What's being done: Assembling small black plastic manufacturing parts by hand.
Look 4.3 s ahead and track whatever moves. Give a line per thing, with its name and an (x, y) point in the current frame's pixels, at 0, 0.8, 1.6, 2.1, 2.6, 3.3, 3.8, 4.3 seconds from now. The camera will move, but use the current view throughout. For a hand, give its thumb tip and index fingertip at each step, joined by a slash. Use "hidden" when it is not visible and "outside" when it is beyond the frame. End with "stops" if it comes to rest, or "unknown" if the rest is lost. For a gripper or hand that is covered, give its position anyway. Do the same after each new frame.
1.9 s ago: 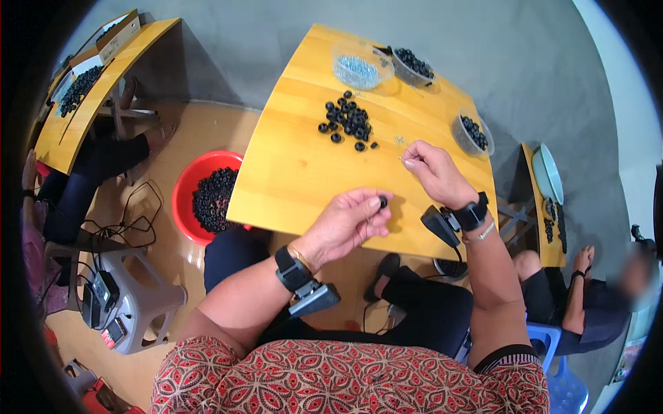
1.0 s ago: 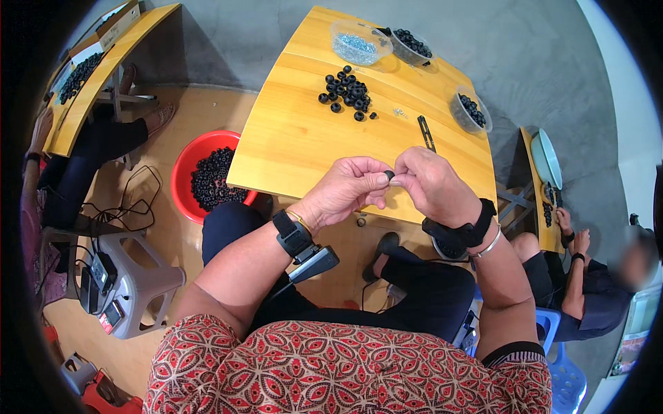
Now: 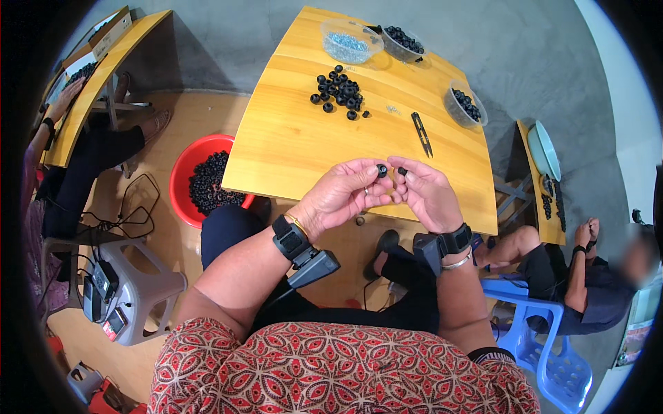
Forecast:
round black plastic cap: (381, 171) (383, 173) (384, 175) (387, 177) (389, 179) stops
small black plastic plug: (402, 171) (401, 173) (413, 172) (409, 175) (406, 178) (403, 178) (401, 179) (397, 185)
left hand: (374, 167)/(388, 167) (374, 170)/(389, 172) (375, 173)/(387, 173) (378, 177)/(388, 175) (381, 180)/(390, 177) stops
right hand: (408, 173)/(390, 165) (402, 179)/(395, 168) (413, 176)/(409, 169) (410, 181)/(407, 172) (405, 185)/(404, 178) (400, 185)/(402, 175) (398, 186)/(403, 176) (396, 193)/(398, 184)

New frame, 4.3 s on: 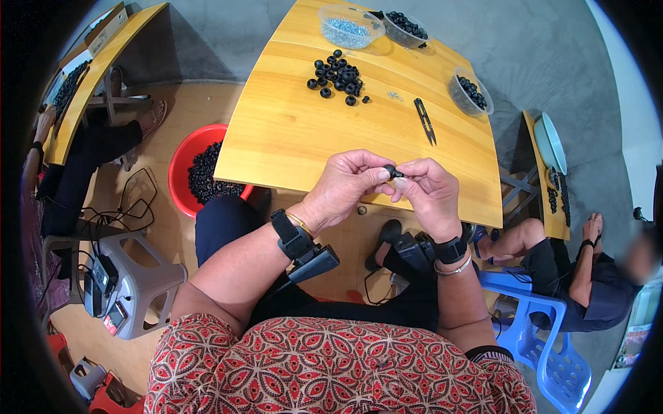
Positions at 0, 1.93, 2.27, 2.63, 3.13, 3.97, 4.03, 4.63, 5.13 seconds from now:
left hand: (383, 173)/(389, 168) (385, 171)/(395, 176) (386, 176)/(392, 186) (387, 176)/(392, 187) (381, 168)/(385, 186) stops
right hand: (398, 182)/(400, 172) (389, 183)/(382, 168) (388, 185)/(381, 169) (385, 190)/(378, 170) (387, 182)/(386, 168) (387, 190)/(388, 173) (389, 187)/(393, 174) (391, 190)/(394, 187) (391, 185)/(390, 188)

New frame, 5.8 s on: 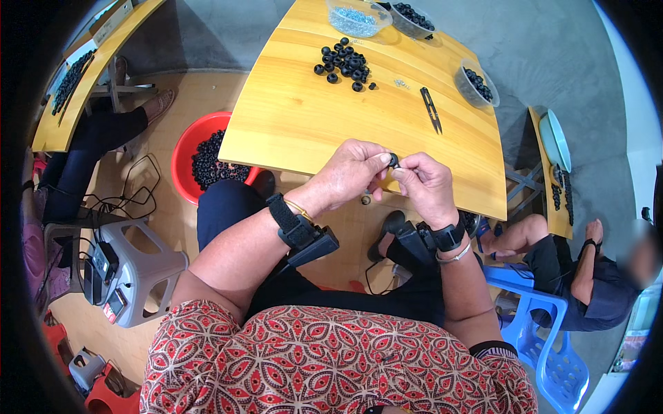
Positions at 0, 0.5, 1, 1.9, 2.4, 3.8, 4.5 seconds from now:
round black plastic cap: (393, 160) (393, 165) (396, 163) (395, 160) (396, 163) (431, 164) (417, 163)
small black plastic plug: (397, 167) (397, 174) hidden hidden hidden hidden (422, 162)
left hand: (389, 158)/(392, 174) (390, 163)/(390, 179) (389, 156)/(392, 174) (386, 151)/(393, 167) (388, 156)/(391, 169) (422, 157)/(425, 153) (406, 159)/(411, 165)
right hand: (394, 172)/(398, 172) (394, 180)/(393, 162) (395, 174)/(388, 157) (386, 174)/(390, 158) (386, 173)/(389, 160) (421, 175)/(418, 159) (426, 164)/(420, 164)

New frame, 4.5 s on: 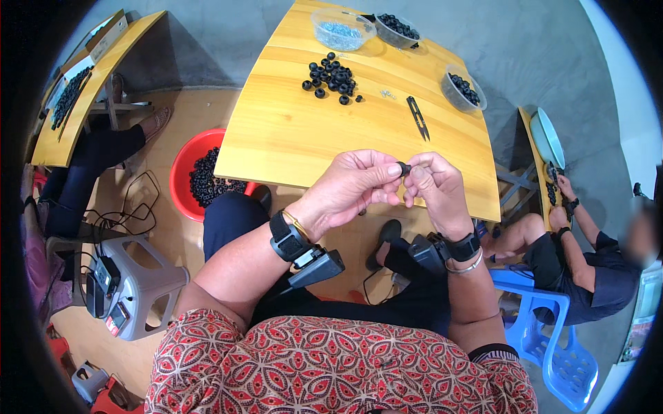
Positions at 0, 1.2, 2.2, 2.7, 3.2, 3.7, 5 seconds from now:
small black plastic plug: (358, 98) (358, 98) (358, 107) (358, 112) hidden hidden hidden
left hand: (391, 165)/(398, 171) (370, 153)/(382, 157) (367, 152)/(382, 159) (361, 146)/(378, 152) (360, 145)/(373, 144) (362, 150)/(376, 151) (352, 134)/(372, 134)
right hand: (412, 170)/(406, 170) (434, 92)/(436, 85) (362, 103)/(361, 101) (361, 120)/(363, 113) (391, 98)/(387, 96) (371, 97)/(356, 83) (391, 107)/(392, 105)

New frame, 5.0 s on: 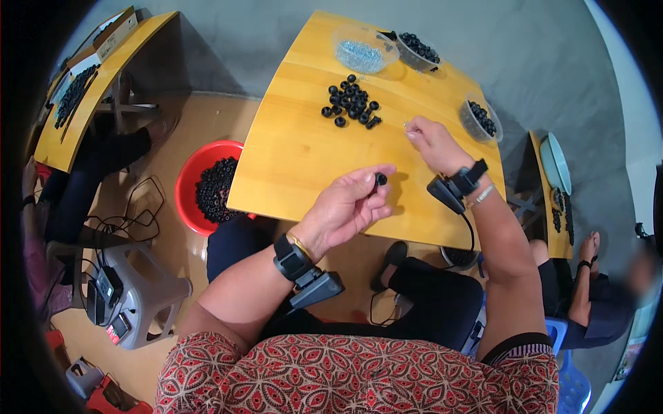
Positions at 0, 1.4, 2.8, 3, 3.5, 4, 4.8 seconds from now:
round black plastic cap: (380, 179) (418, 233) (424, 306) (423, 299) (422, 297) (417, 292) (410, 287)
small black plastic plug: hidden hidden (458, 329) (451, 318) (443, 317) (433, 308) (437, 307)
left hand: (372, 175)/(392, 175) (412, 229)/(422, 235) (420, 308)/(430, 298) (420, 303)/(430, 292) (415, 299)/(424, 290) (416, 296)/(427, 288) (406, 291)/(416, 281)
right hand: (410, 140)/(411, 138) (424, 236)/(433, 234) (452, 303)/(431, 286) (439, 299)/(428, 281) (434, 294)/(433, 286) (423, 290)/(424, 283) (430, 290)/(427, 282)

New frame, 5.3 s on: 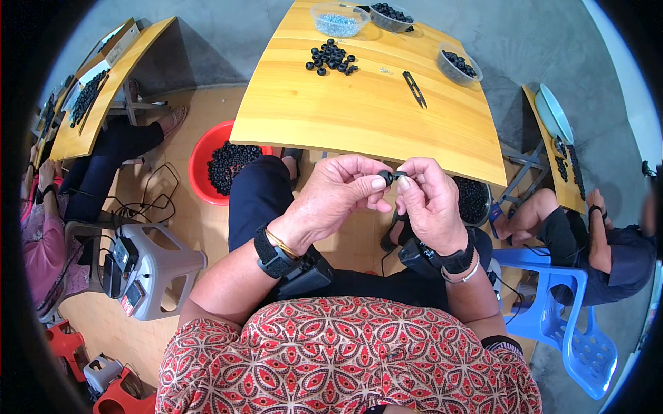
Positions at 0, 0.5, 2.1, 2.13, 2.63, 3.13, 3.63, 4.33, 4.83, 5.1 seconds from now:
round black plastic cap: (384, 177) (382, 177) (390, 177) (390, 177) (395, 174) (401, 172) (401, 190) (404, 170) (390, 159) (388, 159)
small black plastic plug: (400, 175) (395, 177) hidden hidden hidden hidden hidden hidden (398, 160) (397, 159)
left hand: (379, 179)/(389, 175) (379, 183)/(384, 174) (387, 173)/(395, 174) (388, 174)/(396, 175) (387, 184)/(393, 189) (389, 204)/(391, 146) (421, 240)/(429, 180) (388, 163)/(401, 169) (380, 161)/(388, 158) (381, 161)/(388, 160)
right hand: (400, 183)/(402, 177) (396, 184)/(396, 180) (393, 190)/(384, 167) (393, 190)/(384, 167) (381, 197)/(374, 165) (393, 189)/(395, 161) (391, 206)/(393, 182) (401, 180)/(400, 155) (404, 163)/(399, 159) (395, 164)/(399, 161)

